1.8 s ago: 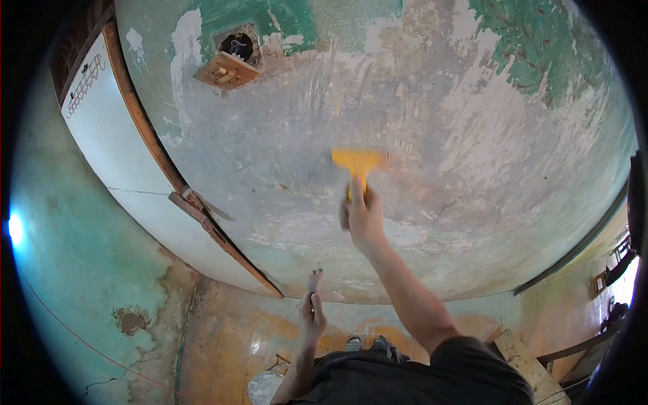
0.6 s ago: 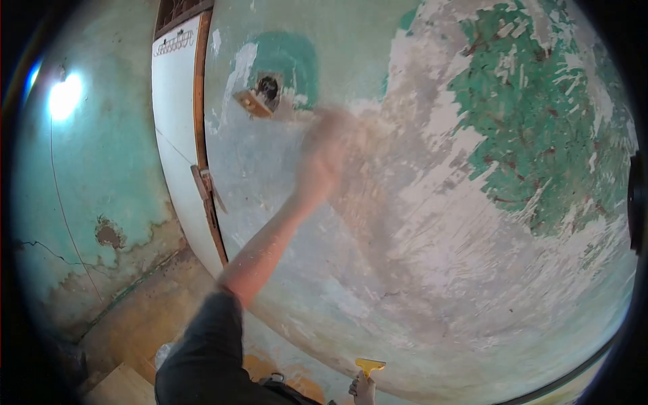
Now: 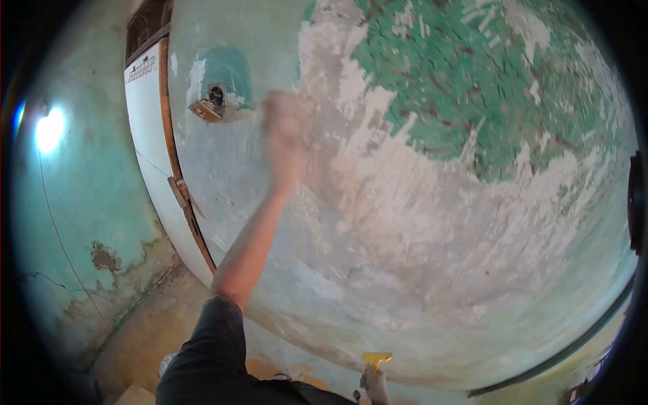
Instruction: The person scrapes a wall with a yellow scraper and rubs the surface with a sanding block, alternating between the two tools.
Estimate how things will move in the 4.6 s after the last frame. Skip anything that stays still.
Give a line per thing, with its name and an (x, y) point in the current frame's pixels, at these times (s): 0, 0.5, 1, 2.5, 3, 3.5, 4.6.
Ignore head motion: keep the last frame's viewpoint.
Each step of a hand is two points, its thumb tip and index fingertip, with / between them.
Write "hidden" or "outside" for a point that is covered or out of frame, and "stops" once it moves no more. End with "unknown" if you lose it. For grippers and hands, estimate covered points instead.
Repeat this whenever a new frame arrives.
yellow scraper: (376, 360) (389, 366) (401, 369) (411, 390) (335, 399) (350, 360) (417, 302)
folded reddish sandpaper: (285, 108) (416, 260) (401, 259) (454, 234) (356, 320) (401, 251) (330, 253)
left hand: (345, 164)/(355, 148) (416, 235)/(432, 223) (402, 259)/(413, 246) (441, 249)/(458, 234) (349, 331)/(358, 334) (383, 268)/(405, 263) (321, 250)/(325, 250)
right hand: (368, 364)/(366, 371) (383, 370)/(381, 376) (396, 376)/(391, 381) (398, 395)/(390, 396) (325, 397)/(316, 397) (339, 363)/(345, 363) (406, 307)/(416, 308)

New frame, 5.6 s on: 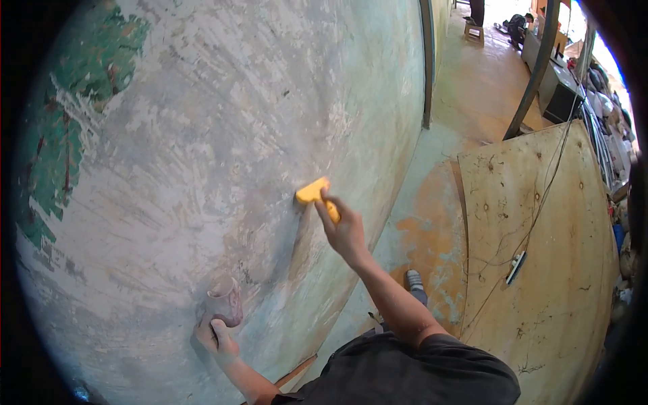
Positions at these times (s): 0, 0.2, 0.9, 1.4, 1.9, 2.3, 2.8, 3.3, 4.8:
yellow scraper: (318, 194) (339, 124) (344, 137) (354, 121) (351, 132) (351, 141) (344, 150) (353, 146) (346, 164)
folded reddish sandpaper: (223, 303) (236, 294) (261, 233) (253, 234) (250, 238) (256, 231) (259, 230) (267, 222) (278, 227)
left hand: (210, 320)/(221, 319) (219, 311)/(230, 310) (244, 246)/(251, 257) (237, 244)/(245, 246) (235, 246)/(239, 246) (243, 242)/(243, 243) (245, 242)/(246, 239) (257, 229)/(260, 233) (269, 235)/(264, 230)
right hand: (325, 189)/(333, 177) (339, 143)/(347, 134) (346, 145)/(353, 134) (355, 134)/(359, 130) (354, 140)/(358, 135) (353, 148)/(356, 144) (357, 145)/(362, 140) (356, 151)/(360, 148) (347, 178)/(350, 173)

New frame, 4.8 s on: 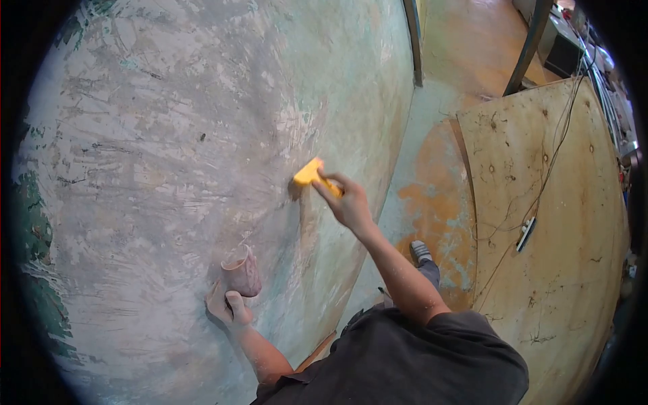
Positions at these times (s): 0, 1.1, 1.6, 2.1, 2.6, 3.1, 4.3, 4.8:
yellow scraper: (313, 175) (303, 192) (305, 179) (308, 164) (310, 160) (307, 171) (318, 143) (319, 137)
right hand: (314, 194)/(320, 183) (312, 195)/(319, 184) (311, 188)/(316, 176) (312, 185)/(317, 174) (317, 171)/(322, 159) (313, 180)/(317, 169) (319, 170)/(325, 158) (321, 158)/(327, 149)

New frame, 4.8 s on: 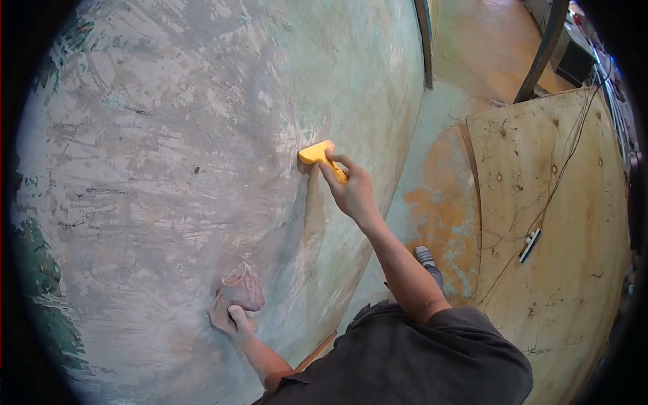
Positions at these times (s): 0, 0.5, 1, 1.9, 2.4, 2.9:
yellow scraper: (321, 156) (314, 147) (303, 179) (302, 189) (299, 195) (293, 158)
folded reddish sandpaper: (243, 291) (244, 291) (242, 290) (244, 293) (243, 288) (238, 315)
left hand: (231, 304)/(235, 291) (235, 304)/(237, 287) (233, 306)/(236, 288) (237, 308)/(239, 287) (234, 305)/(234, 287) (229, 332)/(238, 323)
right hand: (322, 179)/(329, 168) (316, 169)/(323, 156) (310, 192)/(318, 178) (311, 195)/(318, 177) (305, 219)/(308, 199) (298, 184)/(303, 162)

